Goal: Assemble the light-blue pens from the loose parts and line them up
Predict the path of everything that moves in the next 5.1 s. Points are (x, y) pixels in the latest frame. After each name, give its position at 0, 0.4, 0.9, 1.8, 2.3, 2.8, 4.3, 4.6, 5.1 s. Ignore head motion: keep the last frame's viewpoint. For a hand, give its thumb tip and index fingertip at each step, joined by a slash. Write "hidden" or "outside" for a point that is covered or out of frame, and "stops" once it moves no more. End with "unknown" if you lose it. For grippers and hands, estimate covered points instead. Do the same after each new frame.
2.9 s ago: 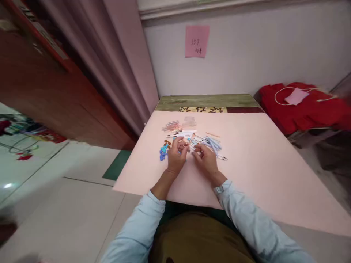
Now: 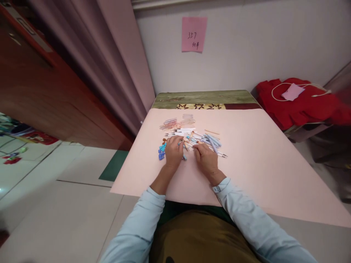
left hand: (182, 141)/(184, 138) (183, 140)/(185, 141) (180, 140)/(182, 139) (186, 137)/(188, 133) (182, 135)/(182, 129) (201, 139)/(198, 131) (181, 155)/(165, 142) (181, 155)/(165, 142) (162, 151)/(157, 144)
right hand: (196, 148)/(193, 147) (197, 148)/(194, 147) (198, 148)/(195, 146) (207, 144)/(204, 142) (207, 144)/(208, 146) (205, 141)/(203, 142) (193, 141)/(195, 142) (194, 139)/(195, 140) (195, 150)/(197, 152)

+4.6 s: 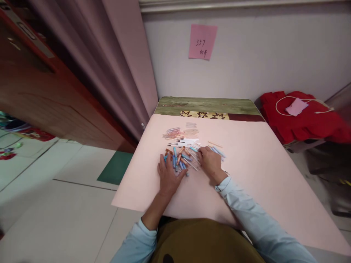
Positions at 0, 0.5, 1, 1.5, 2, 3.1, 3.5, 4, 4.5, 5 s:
left hand: (185, 169)/(169, 154) (167, 165)/(162, 156) (167, 164)/(163, 156) (167, 163)/(164, 156) (166, 162)/(162, 156) (209, 160)/(209, 165) (210, 172)/(208, 181) (215, 139)/(222, 163) (220, 138)/(227, 162) (218, 144)/(224, 166)
right hand: (199, 152)/(200, 153) (199, 165)/(201, 166) (219, 157)/(220, 160) (220, 161)/(222, 163) (228, 159)/(228, 159) (226, 160)/(224, 171) (213, 170)/(212, 184) (254, 136)/(234, 161) (266, 139)/(243, 163) (251, 142)/(236, 164)

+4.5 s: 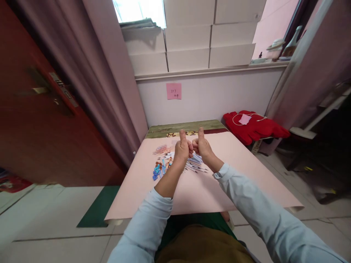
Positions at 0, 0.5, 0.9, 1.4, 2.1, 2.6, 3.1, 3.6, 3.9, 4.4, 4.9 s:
left hand: (180, 132)/(192, 150) (183, 138)/(193, 154) (180, 172)/(180, 181) (187, 177)/(185, 184) (187, 176)/(184, 183) (187, 176)/(185, 184) (184, 175)/(185, 180) (169, 165)/(167, 164) (175, 164)/(174, 160) (180, 169)/(183, 168) (175, 164)/(176, 164)
right hand: (202, 128)/(200, 147) (200, 134)/(199, 151) (207, 150)/(208, 154) (202, 150)/(201, 150) (199, 153)/(200, 156) (198, 155)/(199, 158) (199, 154)/(200, 156) (199, 153)/(200, 156) (201, 154)/(201, 156) (201, 156)/(200, 156) (201, 152)/(201, 155)

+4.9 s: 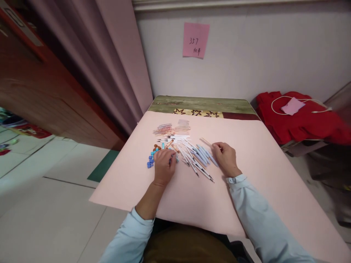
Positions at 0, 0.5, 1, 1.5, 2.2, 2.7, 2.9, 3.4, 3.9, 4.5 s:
peach pen barrel: (206, 142) (207, 143) (208, 145) (207, 148) (215, 146) hidden hidden hidden hidden hidden
peach pen part with brown end: hidden hidden hidden hidden (148, 148) (156, 152) (163, 154) (165, 152) stops
left hand: (175, 155)/(177, 155) (152, 153)/(152, 147) (159, 153)/(161, 150) (168, 154)/(166, 154) (147, 152)/(149, 151) (161, 156)/(158, 153) (165, 157)/(165, 153) stops
right hand: (215, 145)/(212, 147) (216, 146)/(214, 146) (215, 147)/(215, 147) (217, 146)/(215, 147) (218, 144)/(217, 146) (218, 146)/(216, 143) (200, 154)/(198, 153) (196, 171)/(199, 174) (212, 178)/(214, 179) (209, 175)/(211, 176)

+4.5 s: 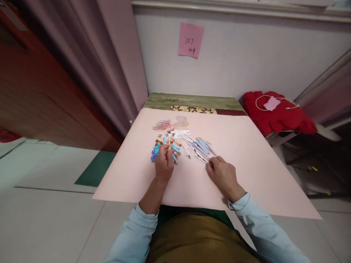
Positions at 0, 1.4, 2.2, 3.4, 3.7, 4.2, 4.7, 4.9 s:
peach pen part with brown end: (171, 144) (164, 146) (168, 146) (177, 149) (178, 150) (180, 150) (178, 140) (183, 145)
white pen refill: hidden hidden (186, 147) (187, 144) (187, 144) (187, 147) (190, 140) (192, 140)
left hand: (171, 151)/(170, 147) (170, 150)/(168, 147) (173, 148)/(171, 147) (176, 152)/(177, 149) (177, 152)/(178, 150) (178, 154)/(178, 150) (183, 141)/(181, 140) (186, 147)/(186, 145)
right hand: (210, 164)/(211, 164) (199, 146)/(198, 148) (189, 149)/(187, 150) (189, 145)/(189, 144) (189, 145)/(189, 143) (188, 145)/(188, 145) (192, 141)/(192, 141) (195, 139)/(194, 139)

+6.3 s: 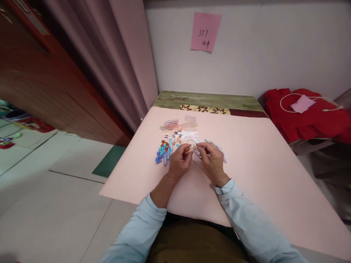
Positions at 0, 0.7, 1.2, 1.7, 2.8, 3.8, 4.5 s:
peach pen part with brown end: (190, 149) (190, 150) (189, 149) (183, 145) (171, 142) (180, 143) (186, 147)
left hand: (192, 153)/(191, 146) (192, 153)/(193, 149) (191, 151)/(190, 148) (185, 147)/(184, 146) (170, 142)/(168, 143) (180, 145)/(178, 145) (186, 150)/(186, 149)
right hand: (201, 148)/(197, 146) (201, 147)/(196, 146) (203, 147)/(198, 144) (195, 152)/(196, 155) (208, 143)/(208, 143) (191, 152)/(189, 150) (198, 146)/(199, 147)

